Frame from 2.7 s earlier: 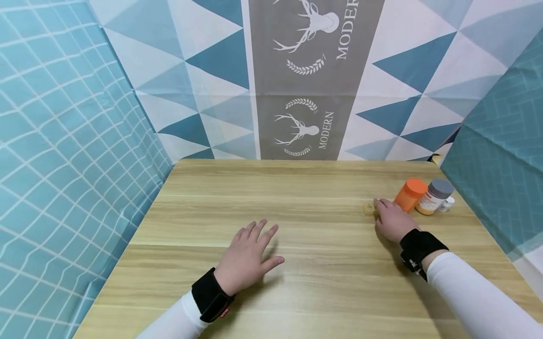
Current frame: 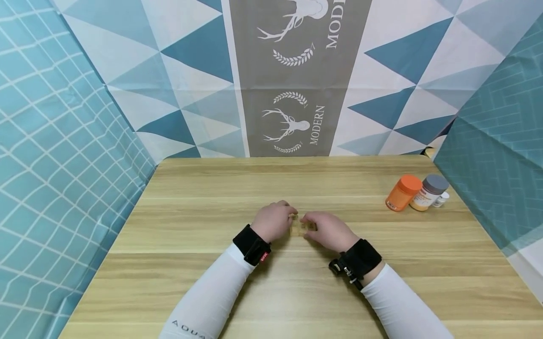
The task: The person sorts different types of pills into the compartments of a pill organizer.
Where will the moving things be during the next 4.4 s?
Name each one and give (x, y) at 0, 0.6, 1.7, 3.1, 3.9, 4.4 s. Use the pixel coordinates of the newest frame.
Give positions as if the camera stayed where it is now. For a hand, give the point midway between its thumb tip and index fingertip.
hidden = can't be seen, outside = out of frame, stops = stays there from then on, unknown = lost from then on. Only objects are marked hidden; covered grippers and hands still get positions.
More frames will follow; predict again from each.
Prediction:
orange pill bottle: (400, 196) (400, 196) (399, 198) (298, 245) stops
orange bottle cap: (411, 184) (411, 184) (408, 183) (304, 236) stops
left hand: (289, 217) (291, 218) (260, 246) (299, 249) stops
right hand: (298, 231) (298, 231) (401, 183) (292, 239) stops

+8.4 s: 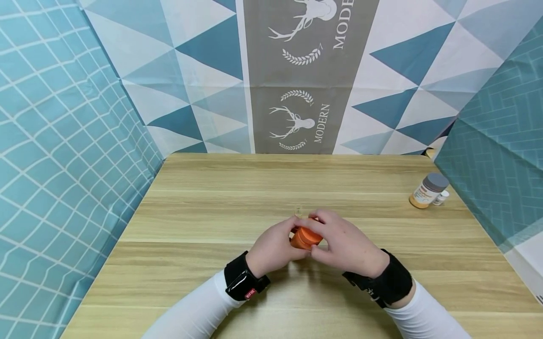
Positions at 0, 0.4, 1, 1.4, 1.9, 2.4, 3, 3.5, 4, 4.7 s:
orange bottle cap: (311, 232) (311, 229) (311, 230) (311, 229) (312, 230) (313, 229) (334, 206) (334, 216) (334, 223) (333, 222)
right hand: (299, 236) (296, 232) (297, 231) (295, 229) (298, 234) (301, 231) (325, 208) (330, 223) (328, 225) (326, 215)

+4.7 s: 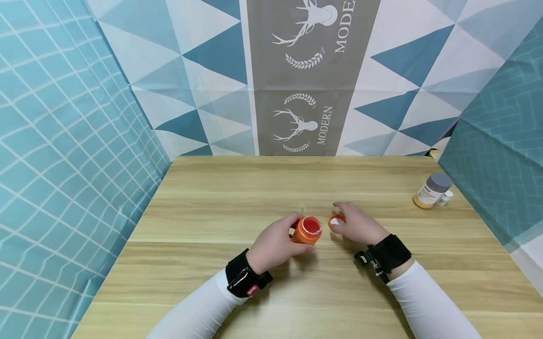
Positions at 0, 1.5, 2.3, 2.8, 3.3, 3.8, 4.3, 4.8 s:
orange pill bottle: (306, 233) (288, 215) (287, 213) (290, 213) (293, 213) (295, 213) stops
left hand: (307, 237) (284, 219) (283, 215) (285, 214) stops
right hand: (329, 216) (304, 225) stops

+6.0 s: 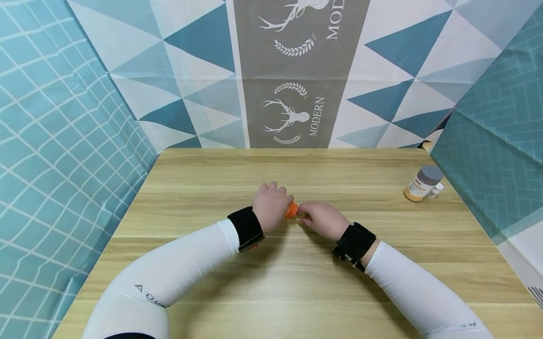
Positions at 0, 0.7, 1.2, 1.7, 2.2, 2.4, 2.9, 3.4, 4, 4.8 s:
orange pill bottle: (290, 209) (291, 210) (286, 210) (280, 211) (282, 214) (285, 216) (296, 228) stops
orange bottle cap: hidden hidden hidden hidden hidden hidden (325, 217) (325, 218) (325, 214) (313, 204)
left hand: (280, 208) (280, 209) (275, 206) (274, 213) (277, 217) (280, 219) (292, 230) (297, 231) stops
right hand: (295, 222) (295, 222) (294, 221) (294, 221) (292, 219) (297, 216) (315, 217) (316, 221) (314, 216) (308, 214)

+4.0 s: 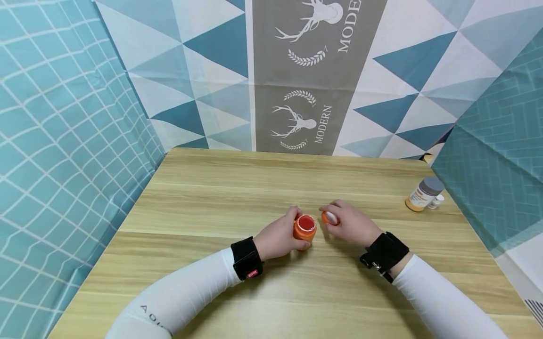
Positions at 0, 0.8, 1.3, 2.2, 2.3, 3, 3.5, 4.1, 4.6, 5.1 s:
orange bottle cap: (330, 218) (320, 206) (310, 218) (307, 221) stops
right hand: (319, 219) (315, 216) (309, 228) (297, 229) (296, 228) (301, 218) (298, 224) stops

